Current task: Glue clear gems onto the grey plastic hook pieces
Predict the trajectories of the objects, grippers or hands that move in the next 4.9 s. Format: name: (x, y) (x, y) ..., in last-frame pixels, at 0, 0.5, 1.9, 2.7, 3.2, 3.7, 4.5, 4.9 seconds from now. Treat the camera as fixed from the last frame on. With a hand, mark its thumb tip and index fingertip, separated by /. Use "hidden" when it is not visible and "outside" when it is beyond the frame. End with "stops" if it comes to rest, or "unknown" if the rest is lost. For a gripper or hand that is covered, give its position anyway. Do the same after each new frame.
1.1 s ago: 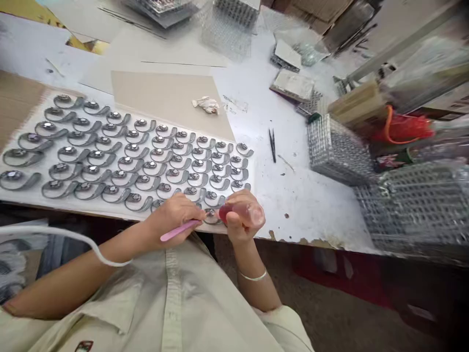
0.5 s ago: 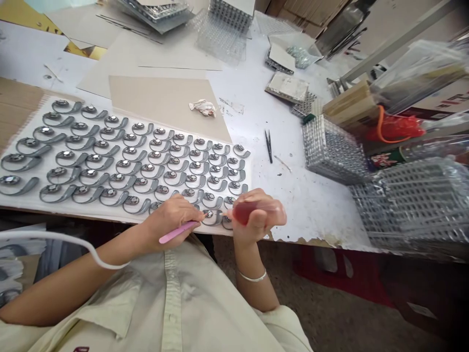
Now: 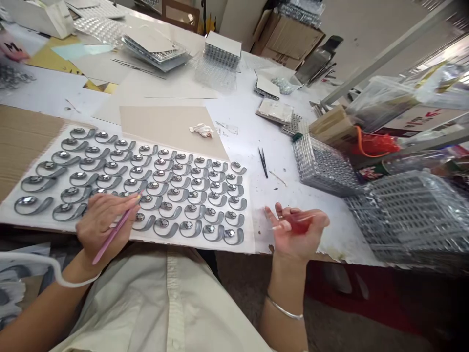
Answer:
red glue squeeze bottle: (299, 222) (281, 223) (283, 213) (294, 176) (248, 168) (238, 183) (225, 187) (225, 187)
pink tweezers: (114, 233) (87, 216) (86, 214) (130, 219) (187, 239) (186, 243) (185, 249) (185, 249)
white sheet of grey hook pieces: (143, 188) (140, 190) (134, 183) stops
left hand: (139, 206)/(139, 203) (111, 198)/(107, 189) (108, 195)/(104, 187) (153, 200)/(159, 196) (201, 221)/(208, 217) (202, 220)/(208, 218) stops
right hand: (328, 216)/(295, 215) (303, 216)/(276, 214) (297, 202)/(281, 208) (322, 157)/(282, 167) (256, 157)/(239, 164) (230, 181)/(226, 183) (217, 184)/(216, 188) (217, 183)/(218, 189)

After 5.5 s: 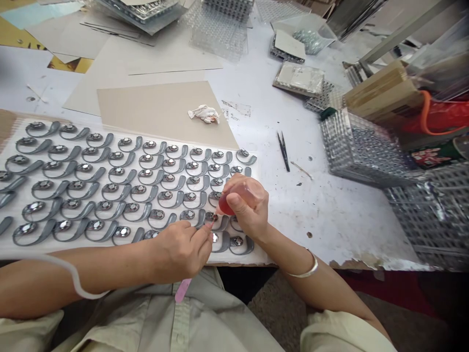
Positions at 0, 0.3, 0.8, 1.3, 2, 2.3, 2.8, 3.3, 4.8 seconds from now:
red glue squeeze bottle: (237, 198) (238, 197) (238, 197) (244, 197) (242, 197) (241, 198) (249, 200) (251, 207) (248, 213)
pink tweezers: (187, 280) (187, 280) (187, 280) (187, 279) (186, 278) (186, 278) (187, 272) (183, 252) (182, 220)
left hand: (209, 241)/(212, 237) (208, 241)/(211, 236) (209, 241)/(212, 237) (207, 244)/(212, 237) (208, 241)/(211, 237) (209, 242)/(213, 237) (208, 239)/(213, 237) (204, 231)/(214, 234) (207, 222)/(209, 224)
right hand: (227, 193)/(227, 199) (229, 192)/(229, 198) (229, 192)/(229, 198) (234, 192)/(234, 200) (231, 194)/(233, 200) (230, 194)/(232, 203) (231, 199)/(235, 204) (229, 208)/(235, 209) (228, 216)/(231, 217)

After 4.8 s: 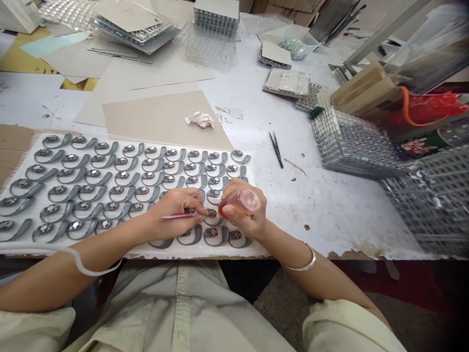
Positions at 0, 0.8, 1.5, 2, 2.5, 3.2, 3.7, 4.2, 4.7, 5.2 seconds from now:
red glue squeeze bottle: (240, 203) (238, 204) (246, 195) (257, 148) (250, 166) (236, 170) (237, 170) (237, 169) (238, 168) (244, 167)
pink tweezers: (183, 215) (183, 213) (183, 213) (185, 205) (199, 228) (200, 237) stops
left hand: (206, 216)/(208, 218) (206, 215)/(208, 217) (205, 214)/(208, 218) (211, 203)/(217, 202) (208, 209)/(220, 206) (213, 207)/(215, 208) stops
right hand: (222, 207)/(226, 208) (220, 208)/(224, 209) (245, 182)/(238, 190) (274, 114)/(254, 142) (238, 157)/(237, 170) (221, 165)/(225, 175) (222, 164)/(227, 174) (221, 164)/(226, 173) (223, 162)/(228, 172) (230, 160)/(233, 171)

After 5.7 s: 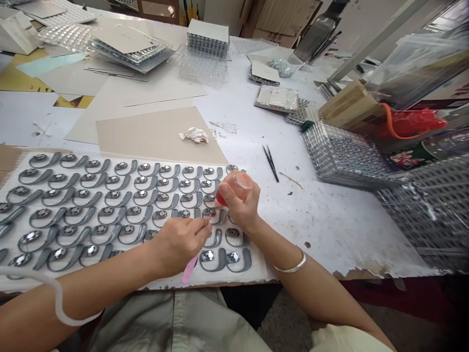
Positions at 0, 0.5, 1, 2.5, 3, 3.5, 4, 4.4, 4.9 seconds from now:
red glue squeeze bottle: (234, 188) (233, 190) (234, 190) (233, 200) (233, 200) (232, 200) (231, 200) (231, 200) (274, 159)
pink tweezers: (193, 262) (192, 263) (192, 259) (186, 232) (185, 232) (184, 225) (184, 224) (184, 225) (178, 232)
left hand: (206, 229)/(211, 228) (205, 229)/(211, 227) (202, 228)/(211, 227) (204, 222)/(209, 223) (204, 222)/(208, 222) (202, 220)/(206, 220) (202, 219)/(208, 219) (203, 220)/(208, 219) (202, 217)/(210, 213)
right hand: (219, 182)/(225, 195) (218, 183)/(222, 195) (217, 186)/(225, 196) (211, 200)/(221, 205) (211, 199)/(220, 207) (213, 198)/(218, 204) (213, 198)/(219, 204) (212, 199)/(218, 206) (287, 137)/(269, 152)

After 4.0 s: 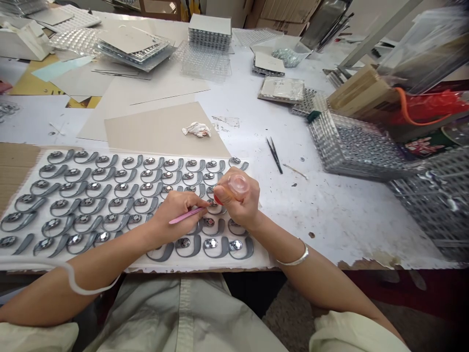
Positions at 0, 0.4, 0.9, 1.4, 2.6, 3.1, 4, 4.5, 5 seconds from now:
red glue squeeze bottle: (232, 189) (232, 188) (276, 150) (272, 158) (249, 169) (242, 175) (232, 179) stops
pink tweezers: (188, 213) (188, 214) (182, 219) (177, 223) (196, 227) (195, 240) (193, 247) stops
right hand: (214, 187)/(221, 193) (213, 188)/(220, 195) (288, 126)/(272, 143) (279, 139)/(265, 147) (245, 157)/(239, 162) (233, 167)/(233, 178) (218, 174)/(223, 186) stops

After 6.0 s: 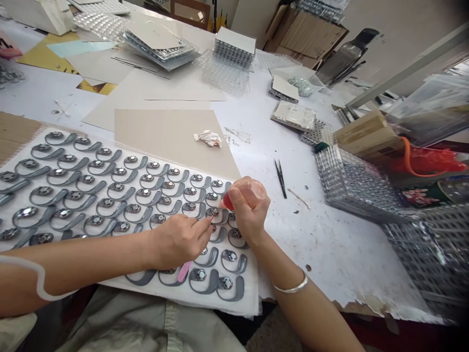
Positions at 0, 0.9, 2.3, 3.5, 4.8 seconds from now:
red glue squeeze bottle: (243, 195) (245, 198) (246, 205) (246, 207) (244, 209)
pink tweezers: (188, 264) (188, 260) (187, 253) (188, 238) (185, 226)
left hand: (207, 231)/(210, 228) (207, 230)/(210, 228) (204, 229)/(211, 226) (203, 226)/(209, 223) (203, 217)/(211, 214)
right hand: (230, 187)/(230, 200) (230, 191)/(232, 202) (227, 198)/(233, 209) (228, 201)/(232, 211) (226, 203)/(226, 210)

